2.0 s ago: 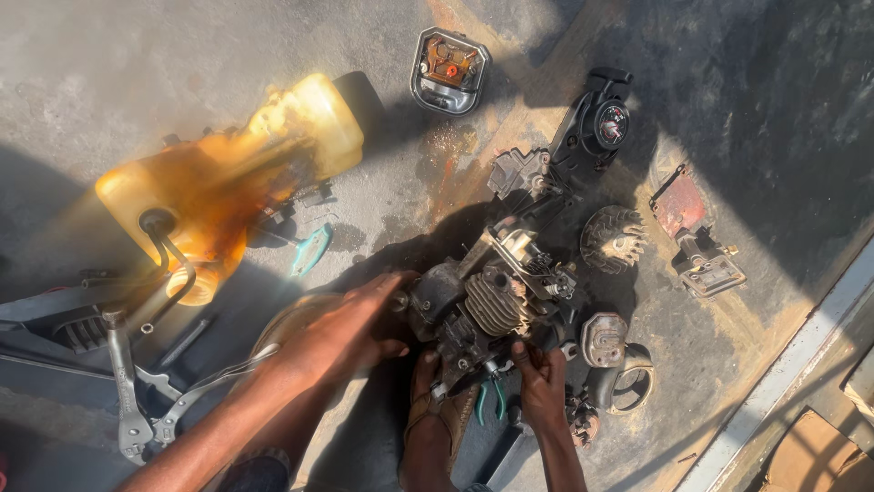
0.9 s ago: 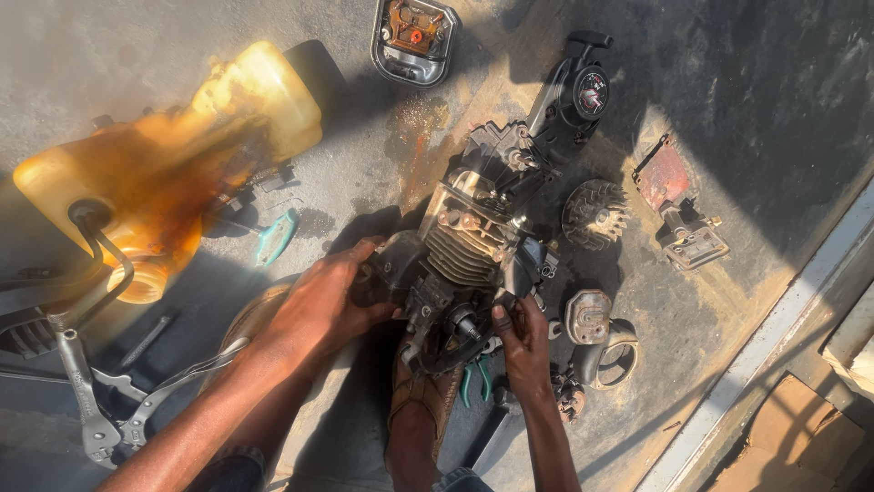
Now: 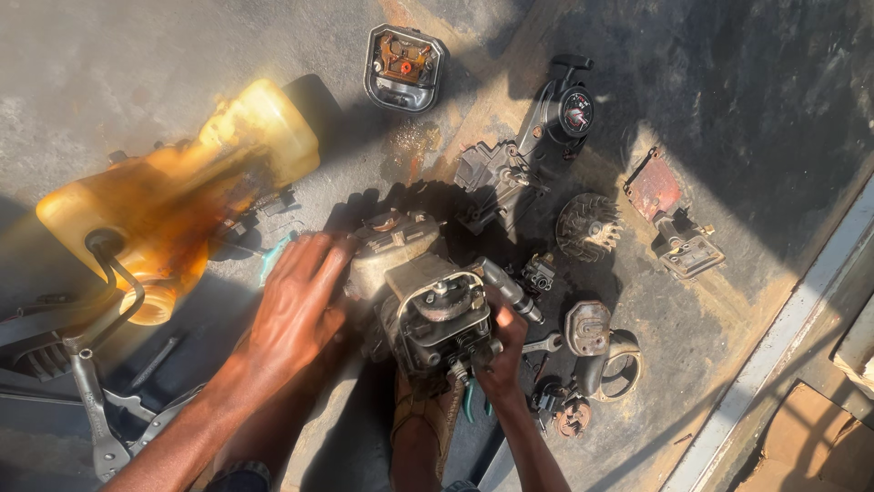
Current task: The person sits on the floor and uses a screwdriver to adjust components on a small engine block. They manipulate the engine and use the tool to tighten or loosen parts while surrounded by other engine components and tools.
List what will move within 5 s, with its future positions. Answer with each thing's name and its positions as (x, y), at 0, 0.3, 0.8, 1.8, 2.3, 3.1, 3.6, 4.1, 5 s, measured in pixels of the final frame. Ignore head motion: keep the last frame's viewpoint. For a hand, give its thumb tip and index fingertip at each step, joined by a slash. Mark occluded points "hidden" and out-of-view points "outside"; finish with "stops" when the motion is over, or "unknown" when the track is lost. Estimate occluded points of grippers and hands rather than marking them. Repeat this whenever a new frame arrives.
small metal engine block with cooling fins: (421, 298) (410, 310) (420, 329) (421, 343) (427, 362) (430, 359) (399, 304) (388, 300) (393, 295)
left hand: (340, 310)/(351, 245) (330, 323)/(347, 267) (334, 346)/(386, 266) (336, 350)/(375, 261) (316, 332)/(415, 257) (388, 419)/(371, 294) (365, 379)/(351, 251) (354, 368)/(346, 246) (401, 371)/(376, 246)
right hand: (464, 337)/(470, 302) (452, 335)/(456, 308) (452, 350)/(461, 310) (425, 467)/(476, 336) (446, 445)/(478, 358) (481, 449)/(495, 362) (443, 382)/(472, 321) (428, 369)/(455, 312) (429, 367)/(462, 299)

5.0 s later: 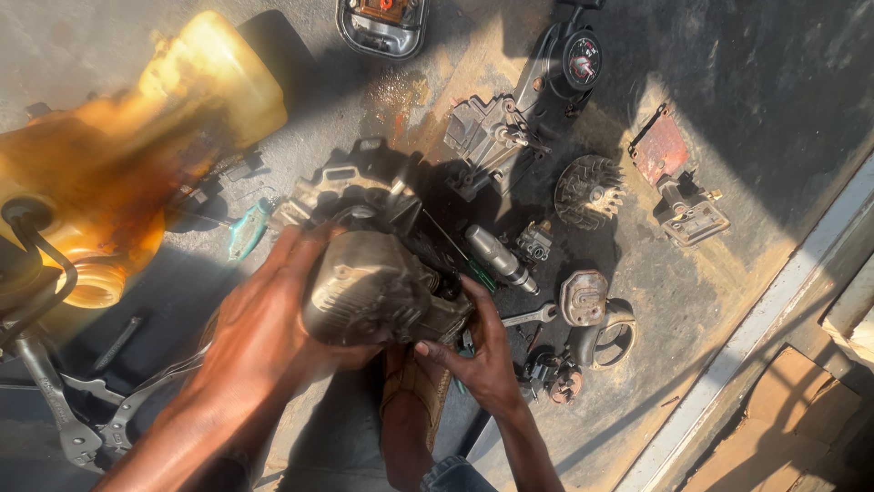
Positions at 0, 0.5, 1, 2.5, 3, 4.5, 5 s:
small metal engine block with cooling fins: (376, 271) (379, 261) (399, 275) (398, 303) (405, 282) (405, 282) (410, 271)
teal T-handle screwdriver: (246, 230) (246, 230) (246, 230) (246, 230) (246, 230) (549, 450) (632, 457)
left hand: (383, 357)/(352, 216) (355, 349)/(408, 254) (375, 338)/(425, 271) (438, 233)/(444, 174) (372, 284)/(370, 215) outside/(506, 482) (441, 278)/(477, 212)
right hand: (417, 347)/(453, 272) (456, 306)/(475, 266) (472, 327)/(475, 303) (569, 429)/(572, 421) (515, 399)/(517, 387) (516, 461)/(525, 409) (615, 415)/(604, 377)

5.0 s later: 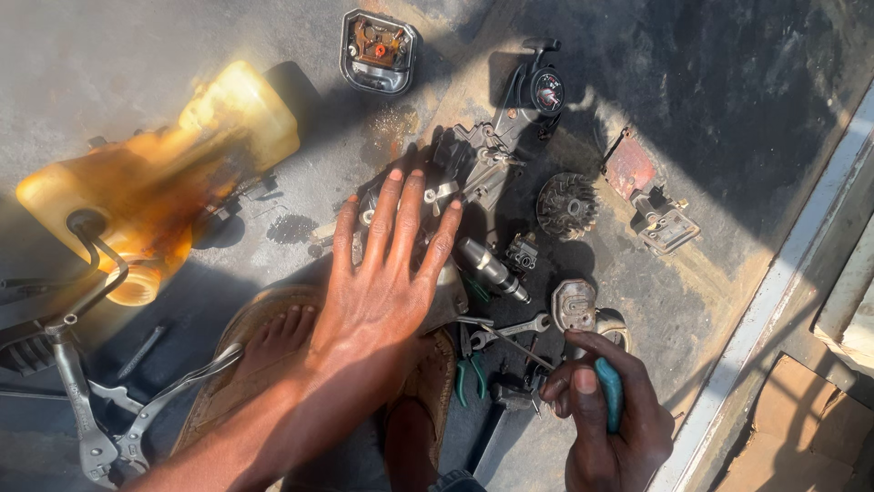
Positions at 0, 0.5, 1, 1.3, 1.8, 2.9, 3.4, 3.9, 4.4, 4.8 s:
small metal engine block with cooling fins: (407, 253) (404, 265) (402, 263) (399, 262) (404, 261) (394, 269) (408, 269) (415, 280) (400, 280) (432, 295)
teal T-handle screwdriver: (601, 390) (586, 352) (489, 339) (482, 334) (482, 361) (510, 413) (516, 435) (540, 451) (534, 411) (561, 387)
left hand: (433, 258)/(458, 195) (404, 269)/(447, 210) (413, 318)/(445, 232) (419, 308)/(448, 233) (445, 290)/(443, 274) (447, 307)/(460, 311) (453, 321)/(466, 313) (476, 339)/(485, 323) (414, 245)/(458, 219) (517, 300)/(518, 296)
right hand: (586, 361)/(578, 337) (579, 328)/(568, 306) (487, 333)/(505, 320) (498, 305)/(513, 340) (505, 316)/(508, 344) (509, 414)/(499, 399) (520, 417)/(504, 405) (560, 436)/(536, 411) (543, 395)/(518, 365) (561, 379)/(556, 365)

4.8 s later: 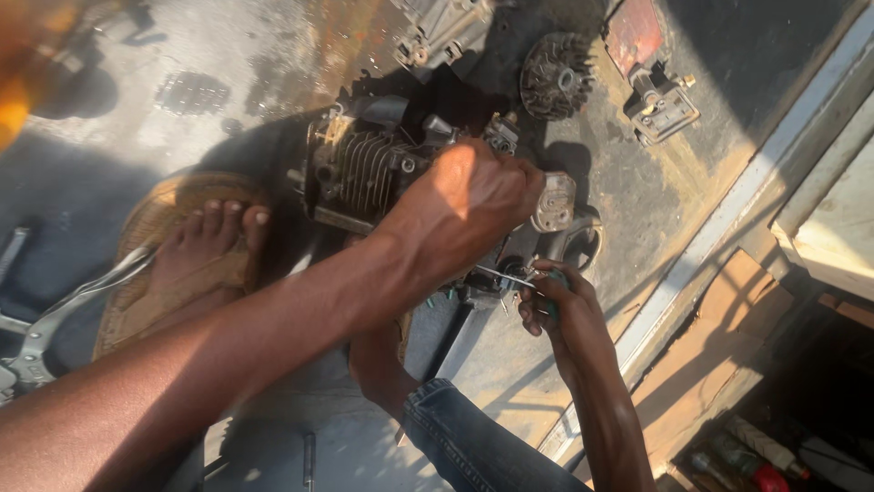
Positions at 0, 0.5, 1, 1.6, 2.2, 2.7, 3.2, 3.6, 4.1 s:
teal T-handle screwdriver: (544, 291) (515, 268) (518, 264) (519, 266) (517, 261) (525, 276) (522, 266) (523, 269) (513, 273)
left hand: (496, 189)/(496, 184) (474, 177)/(500, 157) (487, 170)/(500, 158) (474, 173)/(491, 165) (485, 180)/(494, 173) (492, 172)/(493, 162) (492, 176)/(505, 156) (485, 174)/(499, 159) (474, 181)/(499, 163)
right hand: (539, 280)/(533, 265) (506, 257)/(513, 260) (504, 261)/(506, 251) (503, 264)/(513, 264) (502, 260)/(513, 265) (500, 262)/(513, 266) (517, 285)/(532, 250) (523, 277)/(527, 271) (515, 278)/(522, 272)

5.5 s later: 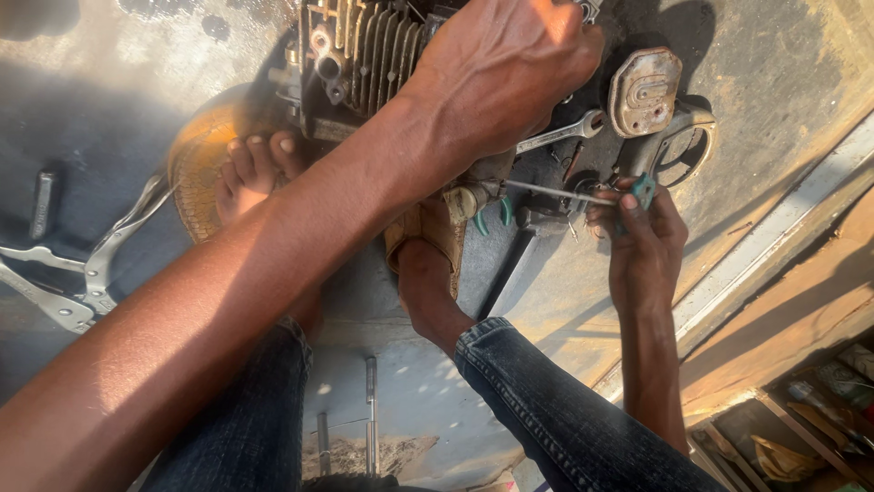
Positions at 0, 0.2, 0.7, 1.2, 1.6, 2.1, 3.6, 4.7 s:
teal T-handle screwdriver: (634, 200) (601, 229) (604, 224) (592, 232) (610, 210) (616, 212) (617, 220) (588, 237)
left hand: (547, 59)/(566, 39) (549, 53)/(566, 39) (545, 50)/(564, 41) (545, 55)/(567, 40) (541, 49)/(570, 28) (531, 57)/(571, 19) (551, 69)/(550, 54) (552, 77)/(523, 80)
right hand: (617, 198)/(613, 189) (598, 225)/(593, 214) (597, 221)/(592, 207) (580, 221)/(573, 220) (585, 209)/(595, 211) (580, 190)/(594, 208) (592, 191)/(583, 212) (540, 239)/(537, 254)

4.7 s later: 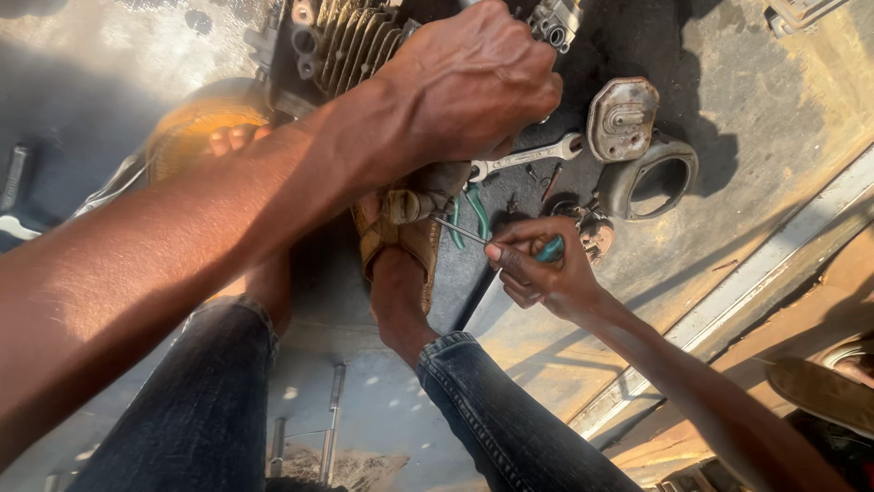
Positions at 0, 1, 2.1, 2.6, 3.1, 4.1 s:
small metal engine block with cooling fins: (376, 79) (386, 77) (402, 84) (403, 68) (365, 112) (363, 110)
teal T-handle screwdriver: (545, 251) (557, 251) (599, 220) (580, 232) (566, 182) (546, 225)
left hand: (517, 93)/(488, 93) (526, 102)/(513, 92) (556, 58)/(551, 46) (542, 96)/(533, 70) (428, 64)/(423, 29) (467, 80)/(444, 62)
right hand: (498, 250)/(495, 265) (543, 229)/(540, 242) (582, 196)/(584, 215) (560, 206)/(566, 229) (548, 147)/(539, 170) (509, 205)/(501, 218)

